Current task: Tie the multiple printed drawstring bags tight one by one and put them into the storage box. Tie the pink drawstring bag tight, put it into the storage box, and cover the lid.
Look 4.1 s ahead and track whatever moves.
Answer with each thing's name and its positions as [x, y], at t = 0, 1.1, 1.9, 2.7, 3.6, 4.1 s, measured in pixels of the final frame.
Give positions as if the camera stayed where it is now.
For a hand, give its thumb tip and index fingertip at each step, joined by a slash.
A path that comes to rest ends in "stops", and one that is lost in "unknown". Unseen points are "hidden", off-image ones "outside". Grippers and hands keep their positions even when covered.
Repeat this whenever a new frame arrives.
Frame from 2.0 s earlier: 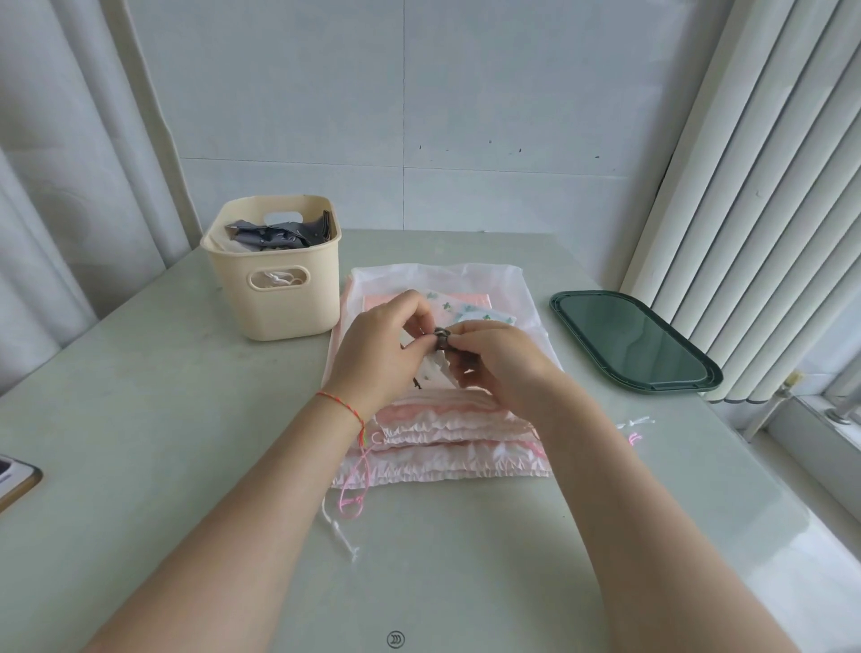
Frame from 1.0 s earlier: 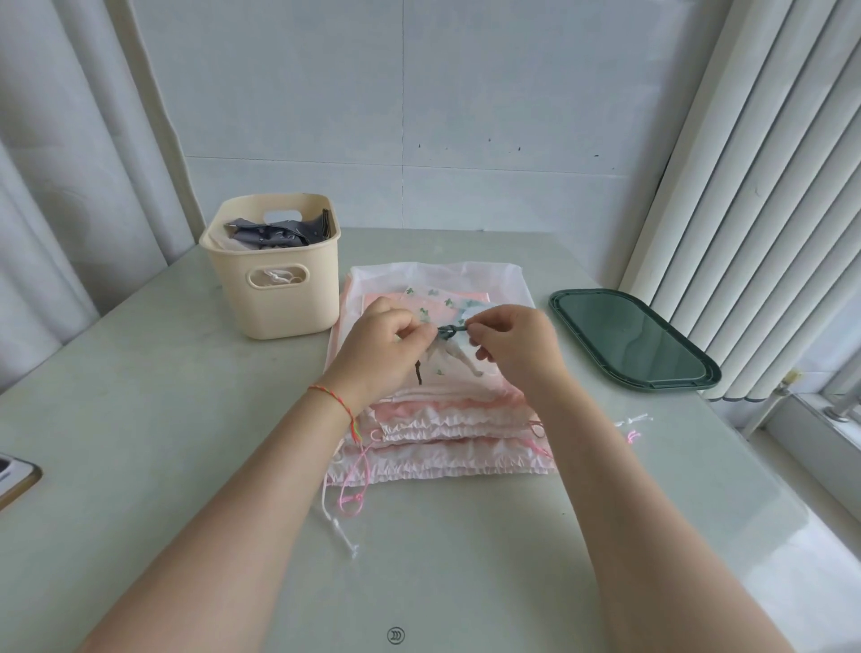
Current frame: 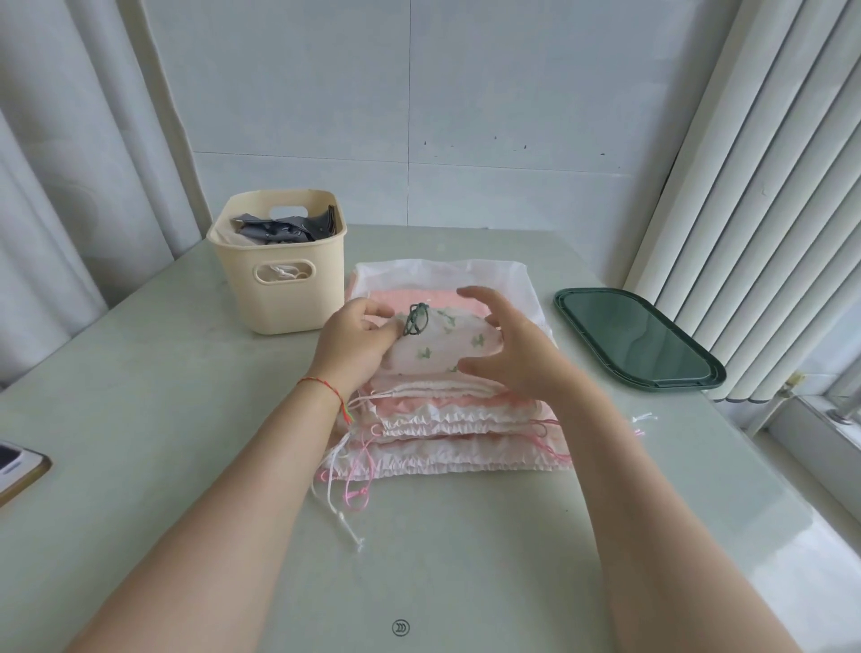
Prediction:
cactus-print drawstring bag: [437, 342] [440, 349] [445, 322] [432, 344] [311, 131] [262, 225]
left hand: [401, 315]/[395, 316] [430, 337]/[418, 324] [415, 304]/[400, 296] [423, 348]/[420, 320] [237, 226]/[244, 213] [231, 213]/[243, 193]
right hand: [456, 362]/[457, 297] [421, 343]/[443, 321] [448, 295]/[446, 285] [441, 357]/[447, 326] [351, 136]/[349, 137] [280, 224]/[278, 223]

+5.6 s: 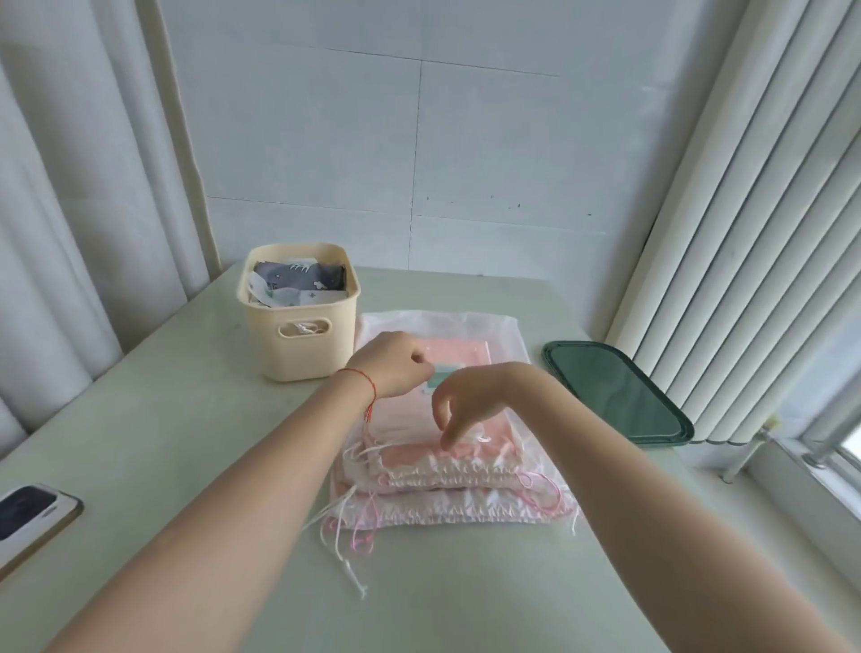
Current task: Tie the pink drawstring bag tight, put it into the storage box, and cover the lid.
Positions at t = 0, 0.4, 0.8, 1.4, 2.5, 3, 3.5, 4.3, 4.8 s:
small translucent white drawstring bag: [422, 408] [428, 372] [436, 372] [438, 384] [437, 392] [434, 392] [439, 397] [423, 386] [430, 397]
left hand: [424, 369]/[413, 381] [403, 359]/[406, 356] [390, 344]/[380, 366] [379, 342]/[372, 353] [402, 323]/[401, 348] [407, 300]/[414, 343] [421, 329]/[420, 323] [409, 337]/[418, 349] [453, 355]/[451, 374]
right hand: [439, 445]/[444, 432] [452, 345]/[447, 350] [476, 340]/[464, 343] [482, 364]/[481, 372] [475, 333]/[466, 341] [445, 329]/[443, 321] [418, 343]/[436, 359] [449, 367]/[470, 374] [452, 281]/[443, 272]

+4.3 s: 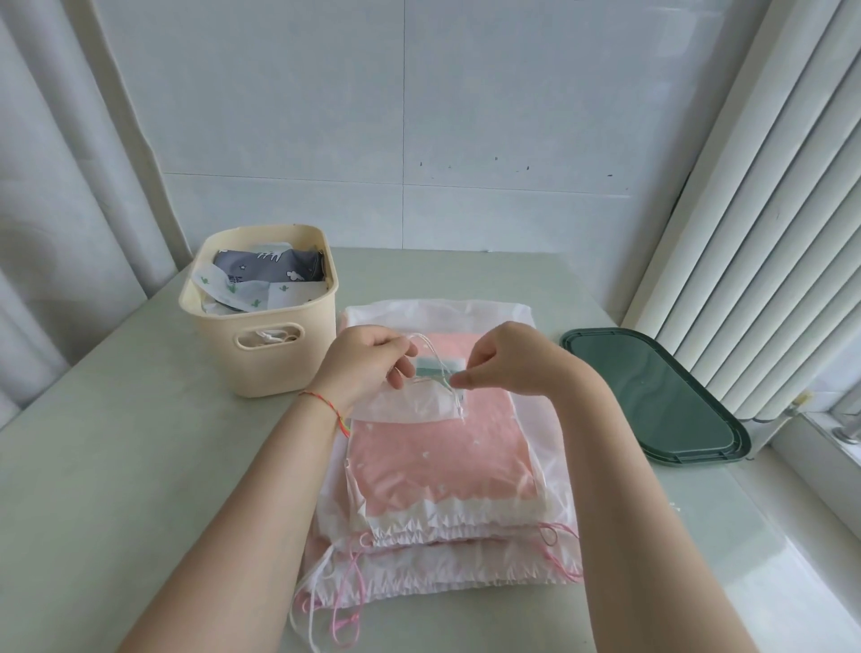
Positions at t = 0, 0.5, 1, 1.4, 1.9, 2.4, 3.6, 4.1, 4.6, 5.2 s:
small translucent white drawstring bag: [421, 394] [429, 410] [423, 401] [417, 398] [419, 402] [428, 394] [438, 372] [440, 373] [434, 377] [440, 369]
left hand: [400, 341]/[413, 356] [455, 365]/[454, 389] [420, 339]/[434, 358] [421, 357]/[424, 341] [417, 369]/[423, 347] [423, 343]/[422, 335] [406, 344]/[404, 361] [405, 340]/[404, 360] [359, 266]/[423, 327] [426, 352]/[423, 370]
right hand: [451, 380]/[477, 387] [450, 275]/[438, 261] [428, 348]/[438, 338] [420, 365]/[435, 373] [427, 360]/[427, 342] [424, 342]/[429, 333] [476, 307]/[474, 323] [449, 333]/[468, 343] [450, 376]/[459, 379] [439, 355]/[450, 363]

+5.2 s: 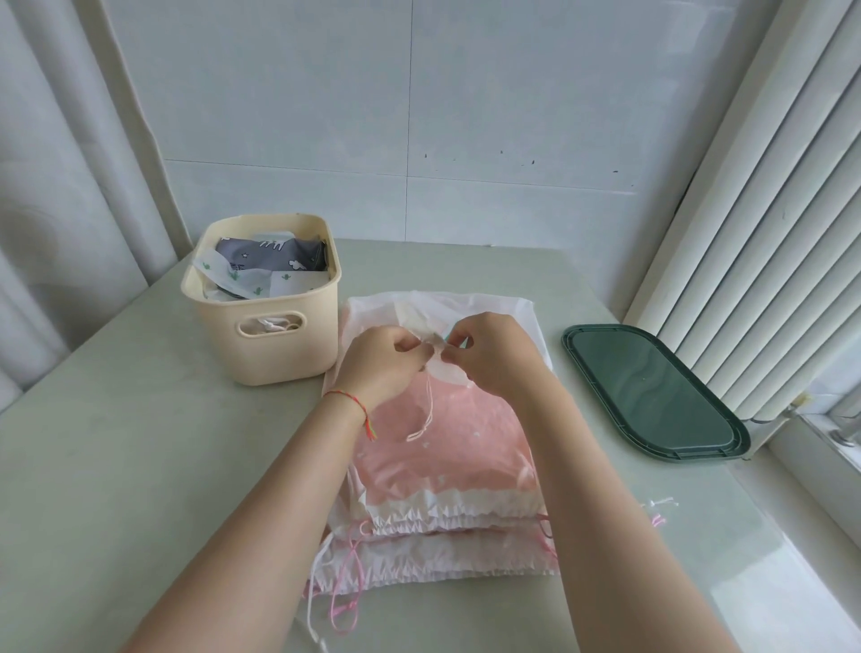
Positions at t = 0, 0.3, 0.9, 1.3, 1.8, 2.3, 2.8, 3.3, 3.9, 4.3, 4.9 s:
small translucent white drawstring bag: [441, 361] [435, 356] [437, 378] [440, 378] [448, 377] [443, 382] [438, 384] [437, 386] [437, 385] [442, 385] [467, 384]
left hand: [428, 343]/[425, 361] [407, 336]/[416, 344] [443, 331]/[434, 353] [430, 339]/[436, 351] [437, 344]/[440, 369] [419, 342]/[430, 358] [410, 342]/[416, 336] [420, 343]/[411, 344] [430, 348]/[428, 356] [437, 353]/[427, 356] [443, 347]/[428, 337]
right hand: [441, 347]/[452, 355] [441, 344]/[449, 343] [445, 354]/[456, 367] [456, 358]/[452, 369] [441, 296]/[445, 249] [427, 346]/[433, 346] [421, 351]/[431, 323] [431, 351]/[431, 343] [434, 342]/[422, 342] [443, 342]/[432, 348] [440, 343]/[435, 348]

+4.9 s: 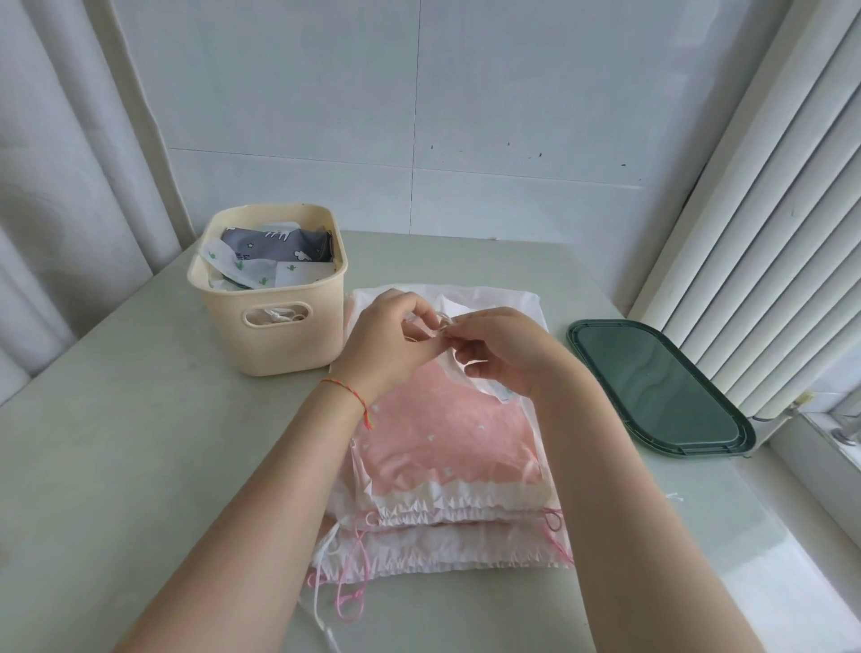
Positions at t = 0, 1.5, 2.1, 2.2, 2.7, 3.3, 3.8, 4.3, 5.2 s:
small translucent white drawstring bag: [474, 376] [438, 375] [434, 386] [436, 383] [427, 383] [418, 323] [233, 201] [250, 267] [256, 270]
left hand: [450, 338]/[435, 328] [416, 335]/[403, 352] [421, 379]/[410, 353] [415, 383]/[406, 351] [402, 372]/[396, 371] [365, 299]/[376, 277] [200, 261]/[188, 233] [218, 266]/[240, 263] [418, 530]/[416, 473]
right hand: [447, 334]/[442, 340] [436, 343]/[449, 314] [443, 366]/[441, 338] [447, 368]/[441, 347] [448, 390]/[464, 341] [429, 309]/[433, 294] [288, 194]/[268, 178] [271, 269]/[282, 274] [453, 537]/[456, 463]

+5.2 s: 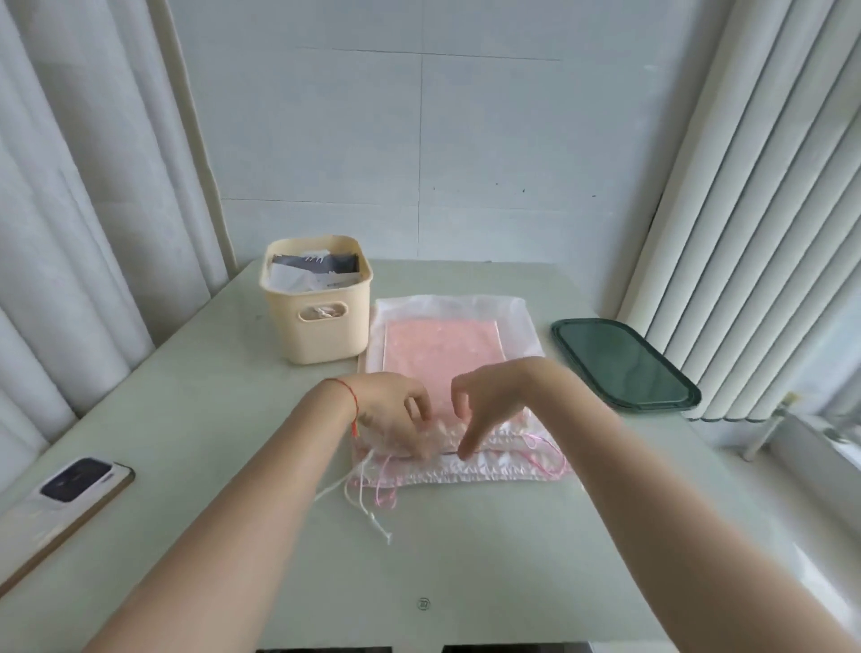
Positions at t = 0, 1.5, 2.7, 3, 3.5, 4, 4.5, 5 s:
small pink drawstring bag: [443, 369] [430, 335] [444, 345] [444, 344] [442, 341] [443, 351] [452, 345] [456, 347]
left hand: [432, 453]/[430, 422] [380, 380]/[366, 403] [350, 360]/[346, 405] [341, 354]/[343, 383] [380, 337]/[370, 363] [374, 359]/[376, 376] [428, 343]/[443, 380] [429, 339]/[437, 369]
right hand: [458, 454]/[460, 413] [504, 366]/[531, 385] [522, 369]/[548, 393] [530, 372]/[561, 393] [507, 340]/[508, 365] [501, 353]/[505, 383] [437, 379]/[433, 353] [431, 397]/[431, 395]

